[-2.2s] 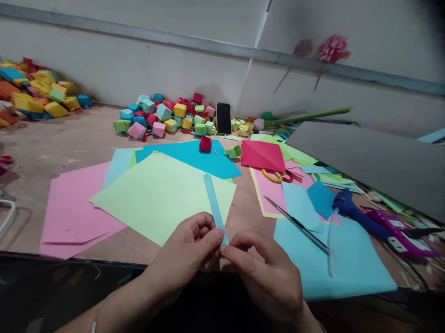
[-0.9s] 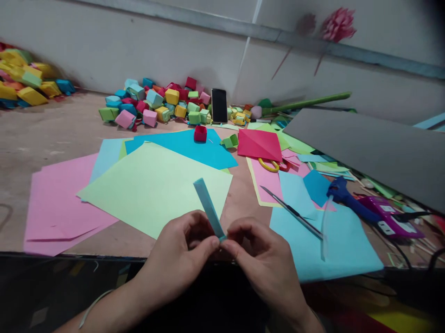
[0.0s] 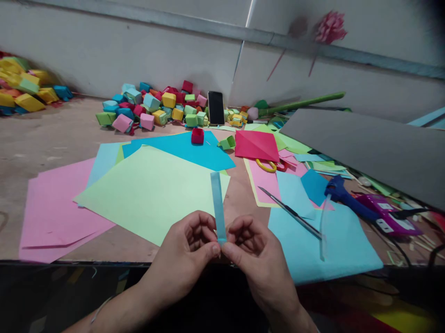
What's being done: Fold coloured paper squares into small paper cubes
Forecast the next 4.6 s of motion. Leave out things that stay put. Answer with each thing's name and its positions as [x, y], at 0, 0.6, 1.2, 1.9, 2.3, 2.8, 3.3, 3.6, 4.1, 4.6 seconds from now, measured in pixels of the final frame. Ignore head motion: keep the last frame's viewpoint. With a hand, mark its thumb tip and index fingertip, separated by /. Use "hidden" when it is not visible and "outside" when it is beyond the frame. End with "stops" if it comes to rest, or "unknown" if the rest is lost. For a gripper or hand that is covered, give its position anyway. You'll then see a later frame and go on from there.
light blue paper strip: [218, 208] [234, 203] [223, 212] [223, 207] [243, 222] [239, 233] [231, 222] [227, 275] [218, 283] [222, 282]
left hand: [224, 248]/[217, 235] [227, 235]/[220, 241] [214, 236]/[219, 247] [218, 235]/[211, 225] [219, 237]/[224, 236] [217, 240]/[224, 241] [218, 243]/[224, 244] [224, 242]/[226, 248] [227, 245]/[222, 240] [222, 247]/[223, 246]
right hand: [221, 243]/[232, 234] [227, 241]/[228, 242] [227, 243]/[222, 234] [231, 250]/[216, 243] [227, 240]/[226, 237] [225, 245]/[224, 244] [223, 245]/[223, 243] [226, 248]/[226, 246] [232, 248]/[225, 251] [228, 247]/[229, 254]

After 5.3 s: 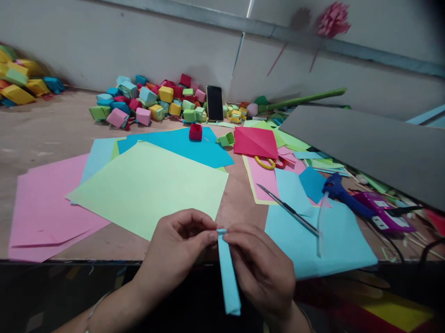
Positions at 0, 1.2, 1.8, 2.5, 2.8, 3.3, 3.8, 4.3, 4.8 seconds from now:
light blue paper strip: [228, 272] [237, 277] [220, 268] [226, 261] [232, 233] [220, 239] [225, 266] [221, 248] [222, 254]
left hand: [223, 232]/[216, 231] [227, 256]/[229, 255] [224, 250]/[225, 244] [224, 235]/[222, 236] [227, 246]/[228, 240] [223, 251]/[216, 248] [228, 252]/[224, 250] [222, 246]/[221, 237] [225, 242]/[217, 237]
right hand: [232, 246]/[222, 243] [233, 250]/[233, 258] [229, 251]/[228, 249] [235, 249]/[224, 245] [232, 243]/[235, 239] [221, 250]/[220, 245] [231, 251]/[226, 259] [229, 248]/[224, 240] [234, 248]/[221, 246]

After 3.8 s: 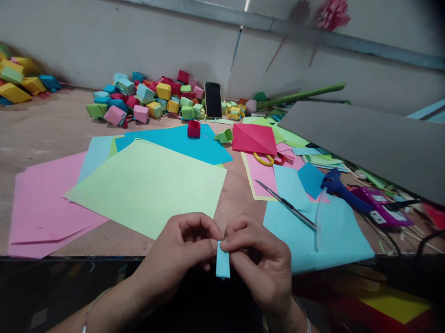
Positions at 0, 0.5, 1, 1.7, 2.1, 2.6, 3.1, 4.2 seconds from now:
light blue paper strip: [222, 260] [218, 243] [219, 248] [228, 236] [225, 238] [222, 247] [220, 243] [219, 235]
left hand: [225, 246]/[221, 245] [220, 241]/[219, 232] [223, 236]/[214, 232] [226, 241]/[225, 243] [228, 247]/[221, 246] [232, 246]/[223, 246] [225, 244]/[221, 238] [224, 241]/[223, 234]
right hand: [229, 245]/[223, 253] [226, 242]/[222, 235] [231, 242]/[218, 241] [229, 237]/[236, 232] [220, 249]/[230, 233] [227, 249]/[224, 252] [226, 243]/[224, 238] [224, 235]/[229, 236]

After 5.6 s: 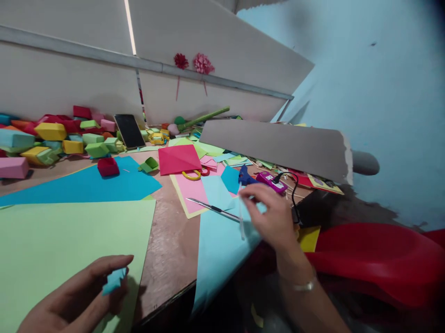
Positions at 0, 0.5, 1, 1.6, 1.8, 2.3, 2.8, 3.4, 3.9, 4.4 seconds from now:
light blue paper strip: hidden [117, 258] [137, 244] [137, 255] [138, 256] [135, 255] [137, 258] [108, 259] [52, 269] outside
blue hot glue gun: [249, 180] [250, 175] [238, 224] [218, 234] [215, 237] [219, 240] [215, 245] [227, 219] [238, 184] [216, 174]
right hand: [243, 198]/[237, 196] [256, 178]/[257, 167] [237, 244]/[221, 228] [220, 262]/[208, 252] [217, 265]/[205, 254] [225, 269]/[213, 244] [217, 275]/[201, 252] [236, 226]/[226, 220] [229, 168]/[221, 163] [137, 154]/[127, 151]

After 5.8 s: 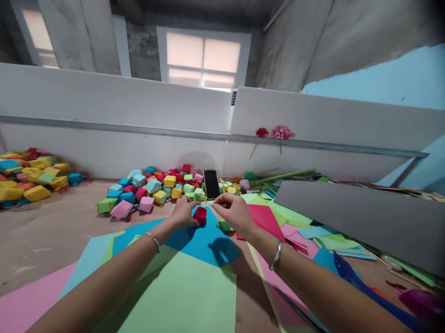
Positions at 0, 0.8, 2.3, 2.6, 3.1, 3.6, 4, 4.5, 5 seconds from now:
red paper cube: hidden [198, 303] [195, 303] [198, 303] [199, 295] [195, 288] [196, 291] [187, 290] [196, 295]
right hand: [215, 205]/[214, 207] [211, 301]/[213, 314] [213, 294]/[207, 302] [213, 296]/[217, 317] [208, 287]/[212, 303] [205, 278]/[204, 292] [192, 288]/[193, 296] [195, 278]/[189, 279] [202, 285]/[182, 263]

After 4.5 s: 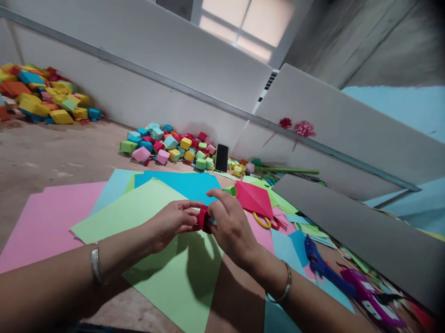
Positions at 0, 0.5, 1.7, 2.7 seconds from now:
left hand: [198, 225]/[205, 207] [186, 230]/[203, 205] [190, 228]/[196, 208] [202, 237]/[211, 199]
right hand: [211, 213]/[206, 213] [212, 221]/[200, 202] [207, 225]/[200, 207] [211, 222]/[206, 202]

